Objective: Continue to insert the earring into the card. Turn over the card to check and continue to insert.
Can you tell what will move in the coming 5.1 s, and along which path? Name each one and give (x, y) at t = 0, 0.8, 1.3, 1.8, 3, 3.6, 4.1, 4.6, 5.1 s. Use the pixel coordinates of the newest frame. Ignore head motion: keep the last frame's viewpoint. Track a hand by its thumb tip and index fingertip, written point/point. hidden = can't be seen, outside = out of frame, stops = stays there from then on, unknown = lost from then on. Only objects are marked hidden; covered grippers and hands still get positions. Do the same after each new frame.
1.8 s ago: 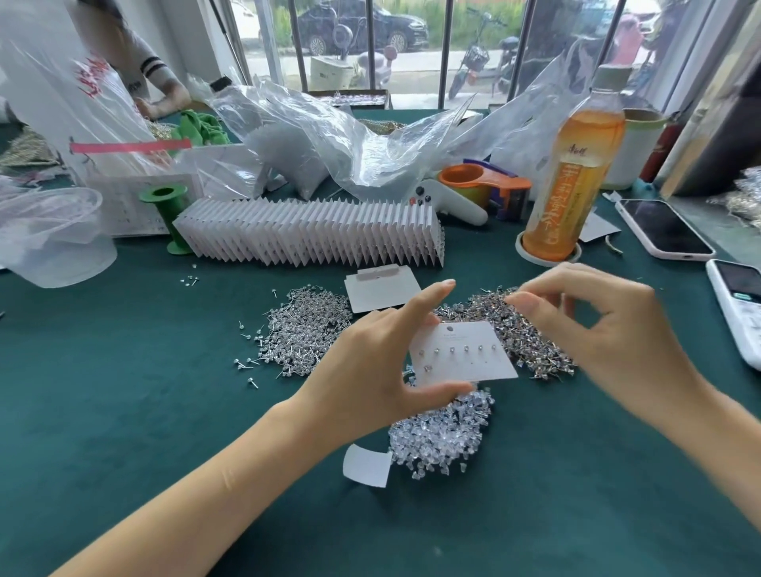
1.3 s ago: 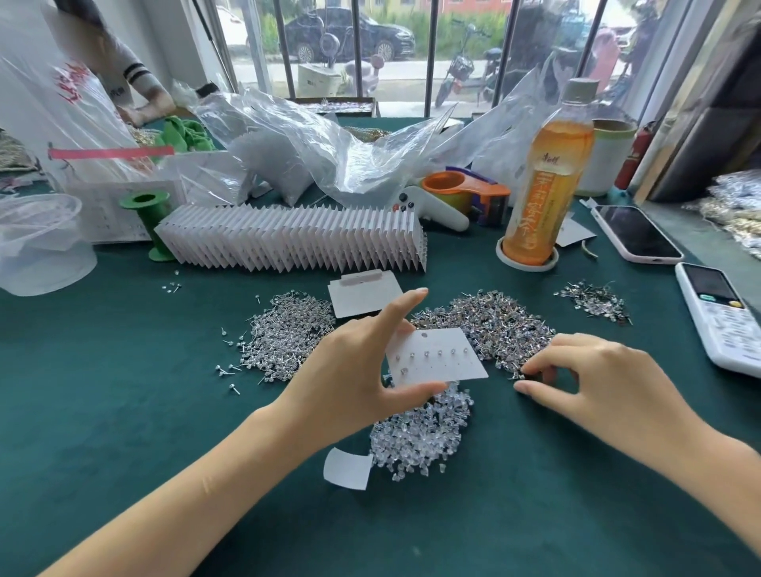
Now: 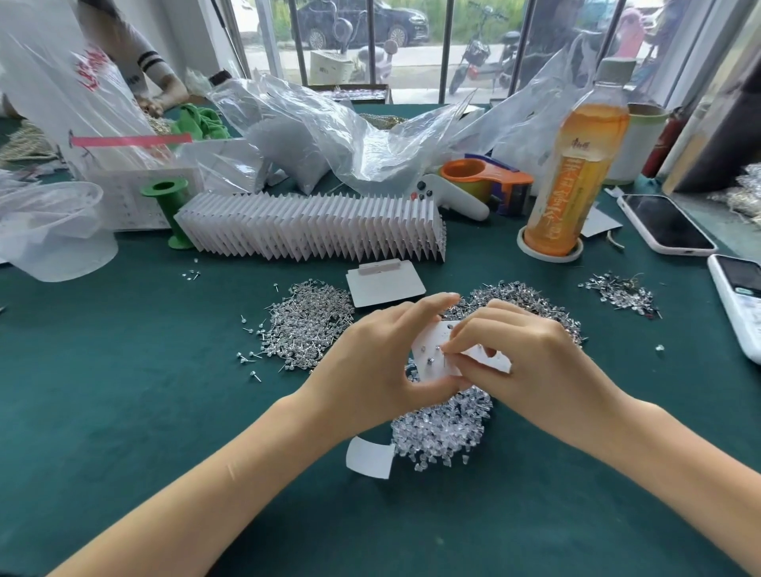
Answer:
white earring display card: (458, 350) (461, 353) (462, 352) (463, 351) (468, 317) (498, 295) (495, 308) (454, 411) (435, 439)
left hand: (472, 379)/(458, 293) (476, 383)/(461, 296) (471, 378)/(458, 297) (469, 378)/(458, 295) (463, 349)/(439, 253) (399, 340)/(403, 343) (401, 370)/(408, 367) (416, 344)/(423, 338) (436, 380)/(444, 375)
right hand: (457, 366)/(456, 359) (461, 364)/(468, 363) (462, 364)/(464, 366) (454, 368)/(446, 365) (431, 340)/(425, 327) (471, 328)/(470, 310) (463, 342)/(466, 319) (460, 372)/(456, 375) (456, 381)/(435, 396)

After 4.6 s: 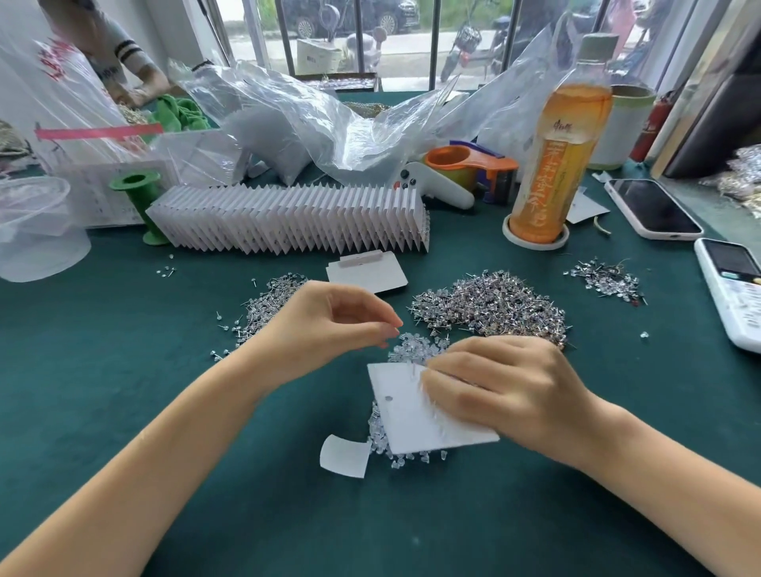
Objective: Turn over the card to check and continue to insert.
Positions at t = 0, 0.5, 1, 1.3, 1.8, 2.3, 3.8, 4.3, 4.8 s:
white earring display card: (430, 406) (414, 435) (411, 434) (411, 438) (411, 437) (412, 438) (412, 433) (413, 448) (458, 326)
left hand: (394, 338)/(400, 331) (413, 374)/(421, 369) (415, 376)/(419, 372) (415, 376)/(419, 372) (415, 373)/(418, 369) (414, 376)/(418, 374) (419, 380)/(419, 385) (418, 392)/(413, 390) (384, 343)/(388, 345)
right hand: (438, 365)/(432, 369) (435, 374)/(413, 390) (431, 372)/(410, 392) (434, 373)/(413, 394) (437, 369)/(414, 390) (438, 370)/(414, 390) (437, 373)/(414, 385) (436, 373)/(412, 392) (433, 347)/(445, 318)

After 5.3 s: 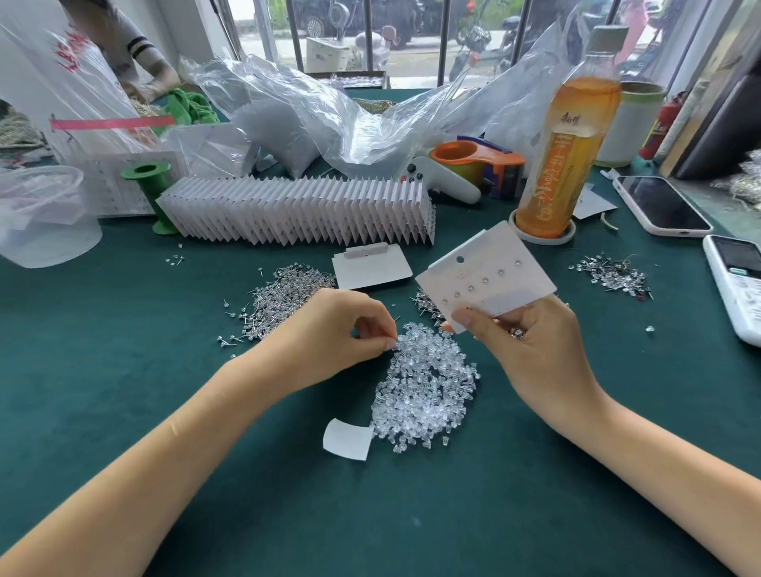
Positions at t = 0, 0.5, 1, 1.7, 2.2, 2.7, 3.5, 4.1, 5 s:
white earring display card: (485, 276) (476, 284) (418, 394) (414, 402) (418, 395) (417, 396) (415, 393) (445, 316) (435, 304)
left hand: (392, 345)/(395, 343) (384, 342)/(389, 343) (412, 325)/(413, 324) (430, 365)/(428, 364) (430, 367)/(428, 367) (425, 368)/(428, 369) (429, 366)/(430, 367) (410, 268)/(429, 300) (443, 341)/(427, 262)
right hand: (456, 314)/(452, 299) (452, 321)/(438, 309) (441, 350)/(449, 377) (436, 355)/(447, 380) (443, 349)/(449, 378) (437, 348)/(451, 382) (437, 350)/(453, 384) (432, 336)/(451, 335) (507, 284)/(516, 293)

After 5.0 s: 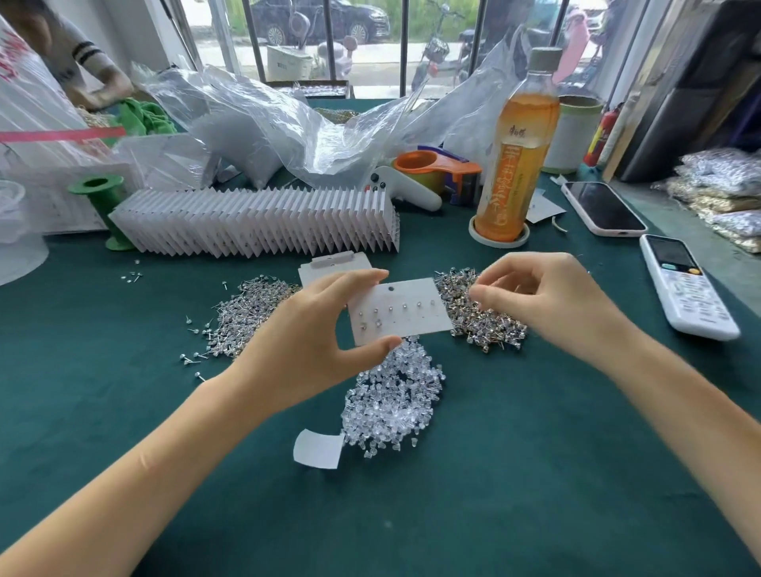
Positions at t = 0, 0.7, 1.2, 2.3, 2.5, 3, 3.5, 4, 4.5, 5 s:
white earring display card: (398, 310) (405, 330) (415, 338) (414, 338) (416, 338) (412, 326) (413, 329) (414, 332) stops
silver stud earring: (378, 324) (389, 343) (396, 352) (400, 352) (401, 351) (396, 339) (396, 342) (397, 345) stops
silver stud earring: hidden (478, 346) (436, 338) (416, 343) (412, 345) (414, 336) (414, 339) (414, 342) stops
silver stud earring: hidden hidden hidden hidden hidden hidden hidden hidden (478, 338) (450, 331)
left hand: (407, 346)/(389, 270) (411, 363)/(398, 287) (418, 377)/(410, 296) (426, 375)/(410, 289) (429, 375)/(410, 289) (421, 364)/(400, 278) (419, 367)/(403, 284) (420, 368)/(403, 288) stops
right hand: (465, 288)/(474, 296) (473, 341)/(481, 342) (440, 341)/(447, 340) (425, 349)/(421, 345) (419, 352)/(416, 346) (490, 335)/(501, 338) (461, 331)/(487, 337) (469, 327)/(477, 333) (475, 327)/(476, 332) (455, 334)/(453, 336)

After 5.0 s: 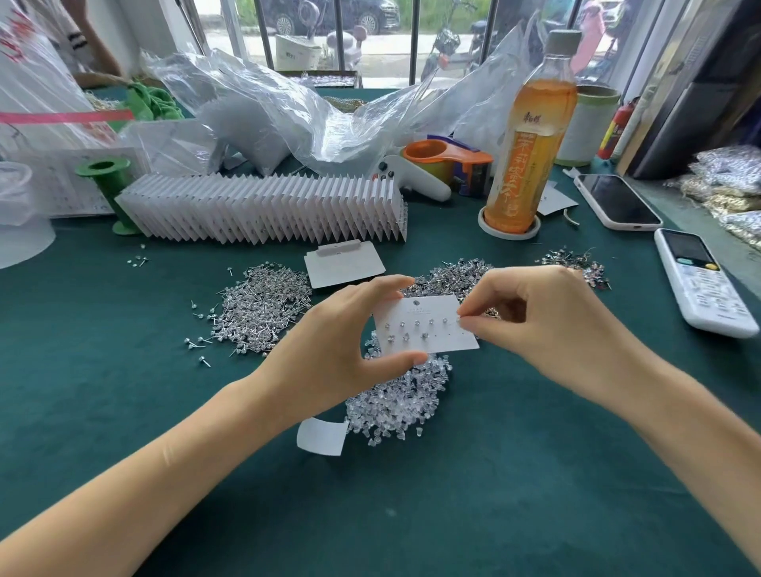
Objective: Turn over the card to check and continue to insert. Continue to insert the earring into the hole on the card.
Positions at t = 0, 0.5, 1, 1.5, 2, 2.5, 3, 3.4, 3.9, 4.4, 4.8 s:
white earring display card: (424, 325) (424, 325) (423, 320) (424, 305) (427, 309) (428, 311) (453, 288) (449, 284) (432, 291) (426, 362) (421, 371)
silver stud earring: (407, 338) (409, 337) (409, 333) (406, 321) (410, 326) (410, 329) (433, 304) (422, 307) (407, 310) hidden hidden
silver stud earring: (424, 335) (426, 336) (426, 331) (424, 317) (429, 322) hidden hidden hidden hidden hidden hidden
silver stud earring: (459, 320) (443, 326) (441, 325) (441, 314) hidden hidden hidden hidden hidden hidden hidden
left hand: (429, 361)/(414, 279) (431, 363)/(419, 278) (432, 357)/(416, 273) (433, 348)/(409, 260) (433, 351)/(413, 263) (433, 354)/(412, 266) (367, 335)/(369, 332) (367, 346)/(370, 341) (361, 334)/(366, 331) (420, 325)/(431, 316) (418, 340)/(423, 334)
right hand: (464, 324)/(461, 325) (452, 335)/(445, 332) (448, 331)/(442, 326) (455, 297)/(452, 277) (435, 320)/(420, 315) (432, 325)/(418, 307) (452, 304)/(446, 275) (438, 294)/(452, 269) (427, 304)/(443, 277) (437, 338)/(429, 340) (435, 341)/(425, 351)

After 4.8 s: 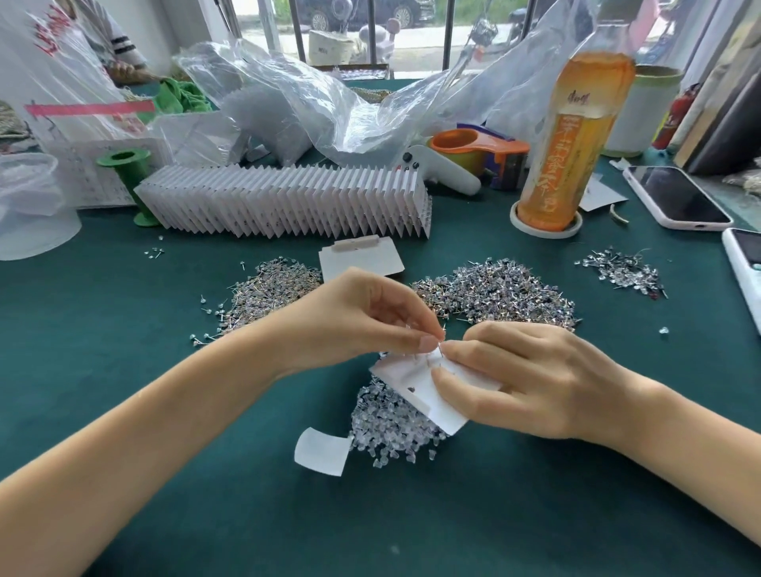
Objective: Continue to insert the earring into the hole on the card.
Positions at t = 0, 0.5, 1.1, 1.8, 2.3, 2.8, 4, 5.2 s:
white earring display card: (438, 384) (437, 388) (435, 389) (438, 391) (439, 393) (435, 404) (478, 289) (442, 394)
left hand: (436, 349)/(442, 342) (434, 356)/(444, 347) (438, 361)/(445, 352) (444, 354)/(445, 352) (441, 357)/(442, 359) (438, 369)/(444, 369) (390, 326)/(393, 324) (452, 355)/(453, 355)
right hand: (455, 351)/(443, 362) (454, 354)/(441, 363) (455, 350)/(441, 361) (455, 354)/(440, 362) (455, 353)/(441, 364) (447, 359)/(433, 374) (479, 303)/(486, 274) (453, 356)/(435, 366)

